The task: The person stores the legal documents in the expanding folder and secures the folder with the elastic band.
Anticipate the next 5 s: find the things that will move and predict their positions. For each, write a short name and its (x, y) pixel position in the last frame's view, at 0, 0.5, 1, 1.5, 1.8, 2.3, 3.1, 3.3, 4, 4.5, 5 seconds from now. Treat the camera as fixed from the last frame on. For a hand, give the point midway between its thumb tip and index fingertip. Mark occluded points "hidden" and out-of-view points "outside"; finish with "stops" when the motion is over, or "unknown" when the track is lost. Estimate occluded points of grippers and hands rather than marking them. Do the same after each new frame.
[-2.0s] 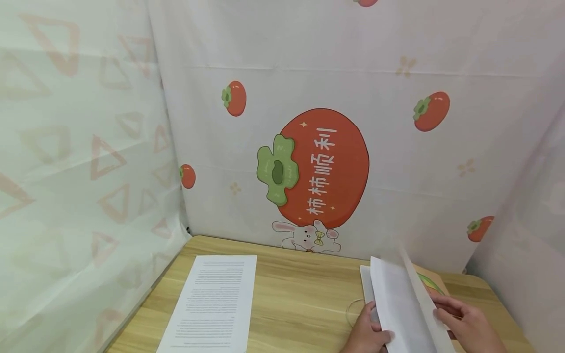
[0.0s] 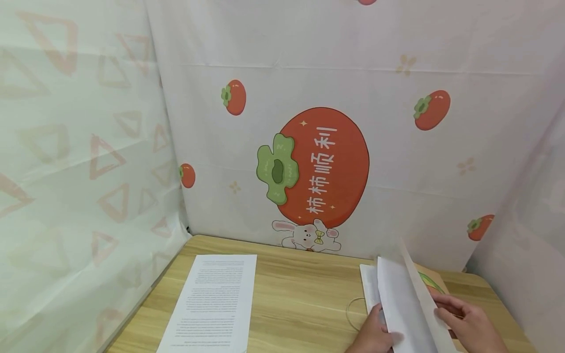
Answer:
left hand: (394, 324) (390, 331) (393, 335) (390, 335) (378, 328) (332, 318) (252, 309) (231, 305) (193, 314) (191, 320) (192, 324)

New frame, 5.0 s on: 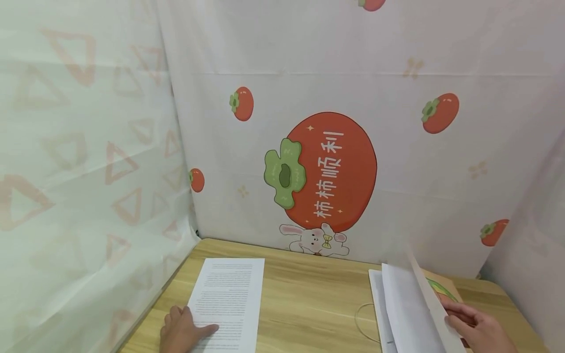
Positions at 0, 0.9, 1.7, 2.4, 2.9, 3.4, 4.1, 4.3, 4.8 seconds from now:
white printed paper document: (223, 305) (224, 304) (229, 306) (236, 308) (239, 310) (239, 308) (239, 303) (240, 303) (252, 303)
left hand: (202, 326) (201, 318) (196, 310) (198, 317) (202, 320) (202, 315) (201, 305) (203, 305) (215, 305)

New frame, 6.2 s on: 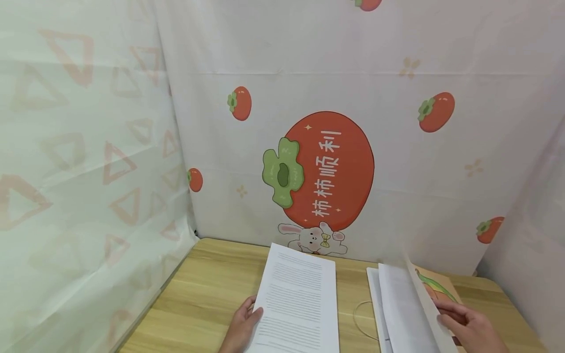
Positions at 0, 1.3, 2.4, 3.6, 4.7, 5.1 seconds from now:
white printed paper document: (297, 305) (335, 309) (353, 308) (361, 308) (375, 309) (375, 307)
left hand: (262, 306) (300, 315) (316, 313) (324, 311) (341, 311) (343, 304)

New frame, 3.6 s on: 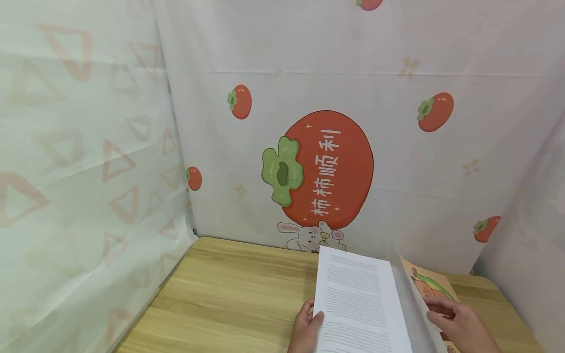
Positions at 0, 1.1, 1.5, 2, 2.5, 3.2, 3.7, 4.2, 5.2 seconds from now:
white printed paper document: (360, 306) (374, 308) (374, 305) (381, 307) (388, 308) (392, 309) (390, 307) (393, 308) (399, 310)
left hand: (324, 310) (341, 309) (342, 302) (352, 307) (363, 311) (374, 315) (370, 311) (379, 315) (399, 324)

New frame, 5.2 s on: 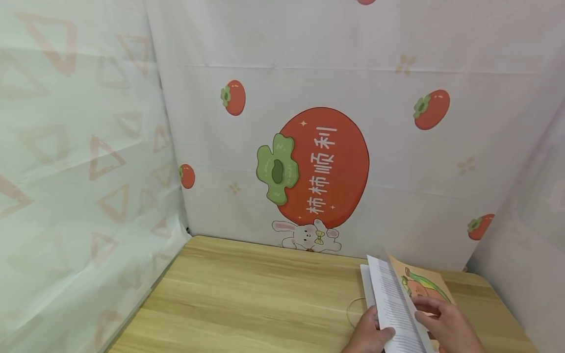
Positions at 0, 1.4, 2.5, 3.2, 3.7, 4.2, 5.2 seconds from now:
white printed paper document: (394, 309) (398, 310) (387, 310) (382, 311) hidden hidden hidden
left hand: (394, 323) (405, 327) (392, 343) (371, 331) (355, 328) stops
right hand: (414, 308) (413, 309) (399, 319) (393, 325) unknown

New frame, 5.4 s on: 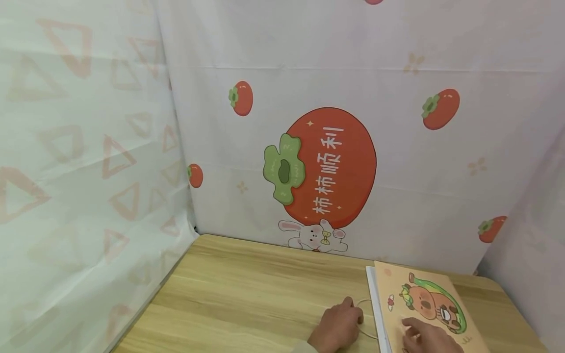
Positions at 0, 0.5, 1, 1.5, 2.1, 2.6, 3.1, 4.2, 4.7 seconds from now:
thin elastic band: (359, 312) (359, 313) (360, 313) (360, 312) (364, 313) (369, 317) (372, 319) (384, 320) (391, 320)
left hand: (361, 329) (358, 329) (358, 329) (358, 330) (364, 327) (370, 326) (377, 322) (392, 328) (396, 328)
right hand: (403, 336) (408, 330) (407, 327) (405, 326) (405, 328) (405, 327) (405, 328) (404, 325) (403, 323)

